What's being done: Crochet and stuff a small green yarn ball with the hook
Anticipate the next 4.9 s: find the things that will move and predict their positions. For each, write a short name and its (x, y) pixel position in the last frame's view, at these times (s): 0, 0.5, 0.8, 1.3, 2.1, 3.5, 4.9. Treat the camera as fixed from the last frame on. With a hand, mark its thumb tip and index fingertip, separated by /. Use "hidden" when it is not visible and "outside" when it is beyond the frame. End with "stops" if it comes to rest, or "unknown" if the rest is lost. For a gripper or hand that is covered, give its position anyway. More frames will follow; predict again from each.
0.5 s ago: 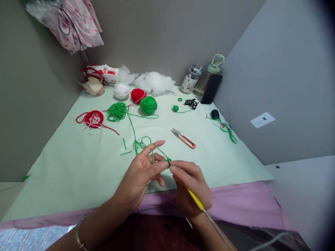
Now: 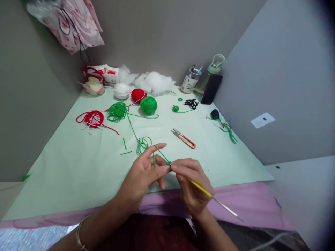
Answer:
yellow-handled crochet hook: (204, 191) (210, 191) (214, 177) (183, 197) (204, 159) (204, 174) (215, 185)
left hand: (174, 166)/(165, 145) (169, 163)/(162, 142) (166, 164)/(163, 141) (172, 162)/(170, 145) (170, 164)/(169, 151) (171, 162)/(167, 145) (169, 162)/(163, 143)
right hand: (177, 173)/(170, 167) (183, 173)/(177, 168) (191, 170)/(184, 166) (173, 170)/(168, 164) (191, 159)/(182, 160) (180, 165)/(174, 162) (186, 173)/(177, 168)

